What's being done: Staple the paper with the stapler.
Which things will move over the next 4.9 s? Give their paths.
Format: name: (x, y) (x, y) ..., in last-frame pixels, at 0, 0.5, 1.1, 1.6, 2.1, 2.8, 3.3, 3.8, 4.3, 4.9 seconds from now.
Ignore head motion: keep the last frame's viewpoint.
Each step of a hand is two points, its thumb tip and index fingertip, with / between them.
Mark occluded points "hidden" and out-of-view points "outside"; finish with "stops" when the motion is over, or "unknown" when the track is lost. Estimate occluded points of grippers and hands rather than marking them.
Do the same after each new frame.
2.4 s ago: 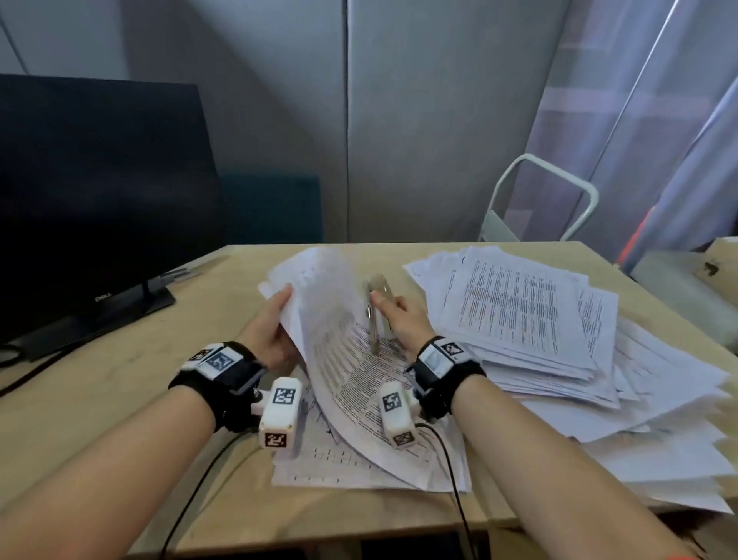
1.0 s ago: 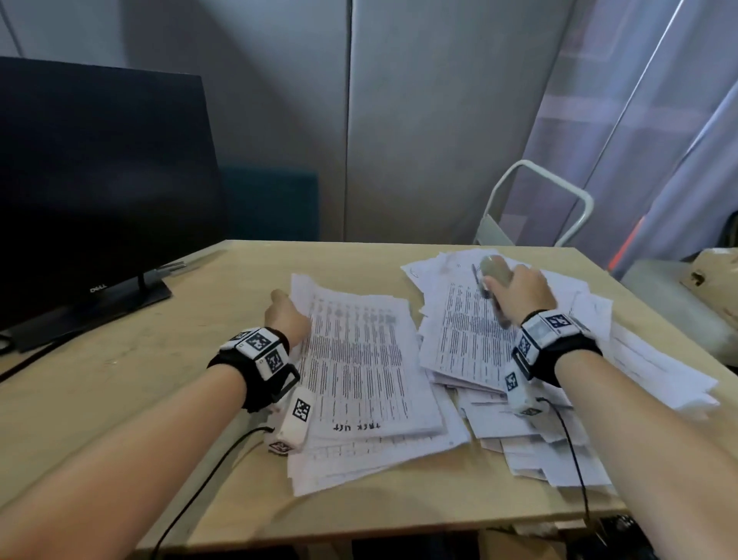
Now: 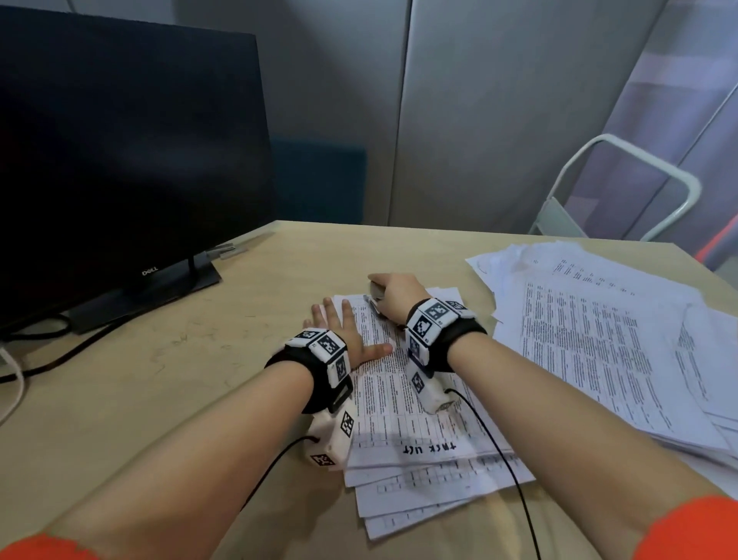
grey-beige stapler: (378, 299) (383, 312) (378, 304) (366, 302) (364, 304) (361, 337) (455, 327) (456, 327) (457, 330) (480, 308)
printed paper set marked TASK LIST: (409, 381) (409, 381) (409, 381) (409, 381) (409, 381) (409, 381) (395, 370) (401, 337) (379, 293) (419, 286)
printed paper set with table text: (432, 491) (432, 491) (432, 491) (432, 491) (432, 491) (432, 491) (432, 491) (432, 491) (385, 457) (369, 387)
left hand: (389, 346)/(339, 300) (390, 349)/(341, 301) (391, 348)/(342, 300) (387, 347)/(341, 300) (385, 340)/(327, 298) (234, 340)/(236, 340) (354, 356)/(337, 353) (386, 363)/(379, 336) (339, 278)/(346, 295) (324, 282)/(320, 292)
right hand: (378, 296)/(371, 275) (390, 305)/(381, 286) (379, 304)/(370, 280) (370, 292)/(360, 277) (360, 286)/(356, 275) (344, 306)/(340, 292) (459, 299)/(439, 308) (456, 304)/(443, 309) (447, 297)/(440, 313) (470, 284)/(472, 294)

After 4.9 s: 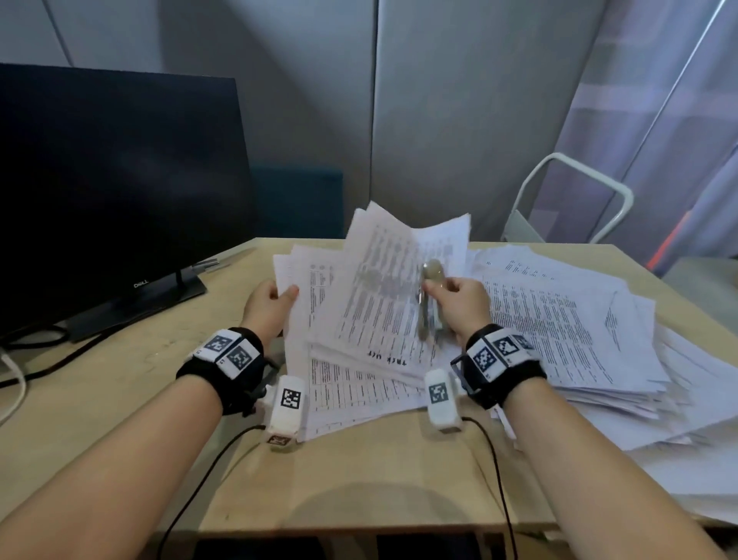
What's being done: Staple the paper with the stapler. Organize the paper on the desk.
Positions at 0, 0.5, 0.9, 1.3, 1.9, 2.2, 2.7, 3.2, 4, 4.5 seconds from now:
grey-beige stapler: (430, 298) (559, 295) (436, 303) (364, 322) (344, 302) (316, 304) (352, 324) stops
printed paper set marked TASK LIST: (390, 291) (508, 302) (499, 301) stops
printed paper set with table text: (334, 364) (379, 356) (375, 376) stops
left hand: (297, 282)/(294, 292) (318, 318)/(319, 315) (357, 346)/(327, 305) (364, 355)/(324, 314) (359, 340)/(316, 301) (321, 325)/(315, 312) (213, 323)/(191, 307) (149, 386)/(130, 355) (118, 381)/(82, 333) (118, 392)/(95, 335)
right hand: (423, 280)/(426, 289) (555, 273)/(567, 294) (423, 293)/(433, 269) (369, 321)/(356, 302) (345, 306)/(347, 277) (317, 314)/(313, 283) (302, 300)/(304, 296) (210, 359)/(194, 352) (186, 320)/(198, 319) (139, 361)/(124, 355)

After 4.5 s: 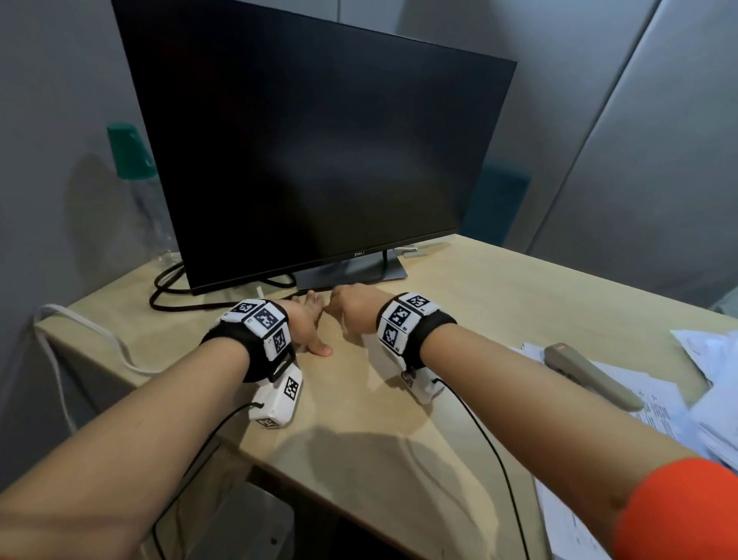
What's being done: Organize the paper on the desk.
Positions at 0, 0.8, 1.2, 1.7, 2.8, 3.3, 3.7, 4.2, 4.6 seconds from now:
bunch of loose metal staples: (382, 334) (382, 334) (382, 334) (382, 334) (391, 366) (354, 387) (322, 405) (309, 412) (266, 443)
left hand: (329, 353)/(316, 290) (364, 379)/(345, 310) (378, 392)/(353, 330) (364, 367)/(346, 312) (371, 391)/(368, 345) (144, 392)/(144, 376) (232, 429)/(263, 413) (247, 434)/(279, 422) (241, 441)/(267, 430)
right hand: (350, 331)/(334, 318) (395, 365)/(349, 325) (448, 349)/(451, 343) (440, 344)/(446, 330) (421, 372)/(394, 337) (381, 383)/(379, 380) (334, 406)/(318, 397) (345, 411)/(343, 408) (256, 451)/(250, 438)

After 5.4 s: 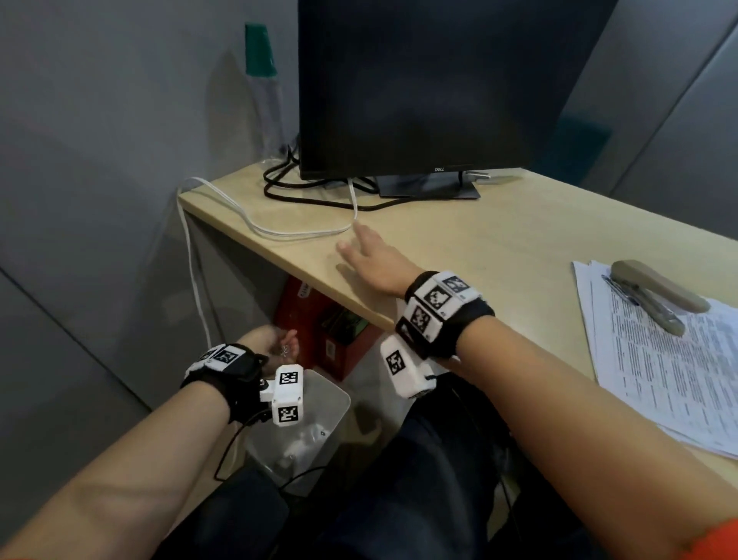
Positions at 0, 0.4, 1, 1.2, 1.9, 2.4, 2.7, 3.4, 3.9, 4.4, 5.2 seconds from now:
grey-beige stapler: (656, 294) (656, 294) (656, 294) (656, 294) (656, 294) (656, 294) (656, 294) (667, 293) (662, 279) (635, 267) (490, 249)
printed paper set with table text: (669, 352) (669, 352) (669, 352) (669, 352) (669, 352) (669, 352) (669, 352) (669, 352) (669, 352) (669, 352) (507, 309)
left hand: (282, 334)/(292, 333) (302, 338)/(306, 338) (288, 373)/(297, 365) (295, 373)/(294, 362) (283, 357)/(288, 358) (331, 239)/(340, 232) (453, 230)/(443, 251) (556, 268)/(568, 274) (564, 277)/(558, 277) (554, 258)/(559, 255) (307, 335)/(314, 333)
right hand: (337, 246)/(354, 225) (478, 266)/(486, 275) (364, 297)/(363, 301) (348, 295)/(329, 290) (310, 325)/(295, 321) (380, 245)/(371, 228) (528, 218)/(516, 203) (685, 286)/(679, 299) (690, 270)/(678, 282) (659, 253)/(651, 263) (499, 241)/(503, 249)

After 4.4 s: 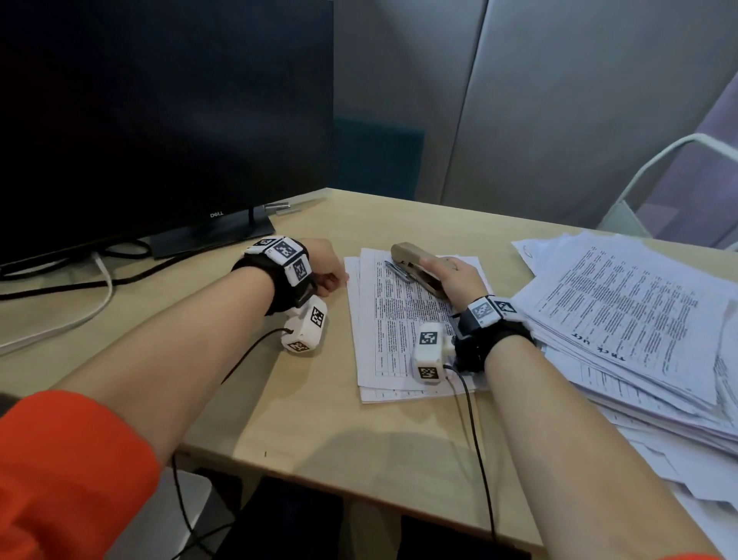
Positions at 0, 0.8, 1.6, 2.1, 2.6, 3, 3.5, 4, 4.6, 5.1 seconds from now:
grey-beige stapler: (420, 269) (285, 287) (190, 296) (166, 295) (144, 294) (144, 294) (144, 294) (144, 294) hidden hidden
printed paper set marked TASK LIST: (628, 314) (628, 314) (628, 314) (628, 314) (628, 314) (628, 314) (628, 314) (628, 314) (628, 314) (548, 276)
printed paper set with table text: (413, 323) (265, 366) (247, 374) (336, 315) (383, 284) (381, 224) (395, 167) (366, 211) (354, 227) (354, 227)
left hand: (340, 283)/(336, 282) (15, 486)/(40, 473) (198, 281)/(178, 296) (286, 271)/(264, 272) (348, 255)/(339, 249) (340, 193)/(345, 173) (346, 172)/(356, 161) (313, 205)/(316, 207) (454, 221)/(457, 222) (497, 269)/(503, 256)
right hand: (423, 256)/(425, 264) (263, 287)/(283, 289) (203, 278)/(232, 285) (396, 250)/(415, 254) (417, 246)/(422, 248) (434, 215)/(432, 223) (437, 210)/(430, 192) (410, 239)/(406, 234) (703, 248)/(712, 260) (600, 240)/(619, 258)

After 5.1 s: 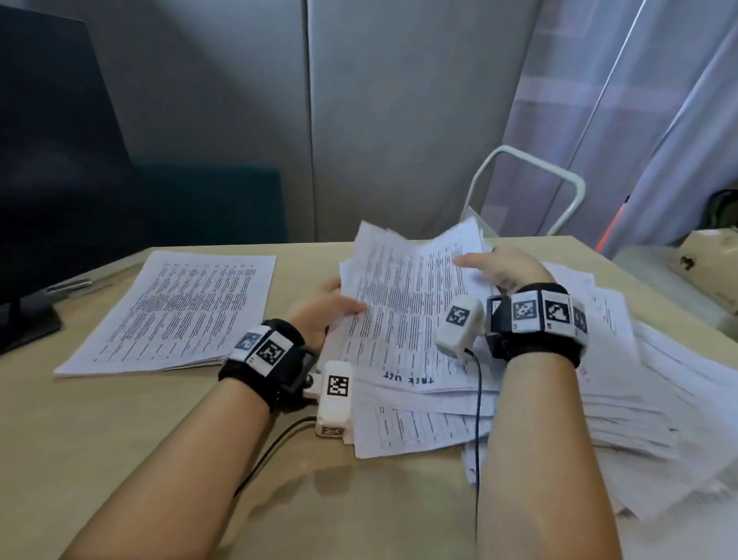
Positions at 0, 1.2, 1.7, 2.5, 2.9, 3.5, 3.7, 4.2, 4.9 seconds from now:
printed paper set marked TASK LIST: (409, 306) (327, 310) (404, 235) (432, 239) (434, 239) (458, 198) (429, 210) (322, 259) (295, 198)
printed paper set: (409, 421) (265, 246) (265, 246) (324, 241) (331, 244) (303, 182) (299, 270) (285, 331) hidden
left hand: (362, 307)/(366, 290) (286, 302)/(285, 296) (271, 298)/(264, 310) (320, 302)/(316, 292) (308, 289)/(308, 278) (272, 242)/(278, 242) (271, 300)/(282, 296) (279, 283)/(282, 255) (239, 208)/(236, 195)
right hand: (449, 254)/(471, 266) (380, 300)/(393, 297) (454, 263)/(475, 242) (450, 277)/(471, 274) (452, 273)/(470, 272) (457, 255)/(453, 265) (438, 253)/(440, 262) (376, 244)/(382, 231) (360, 198)/(369, 187)

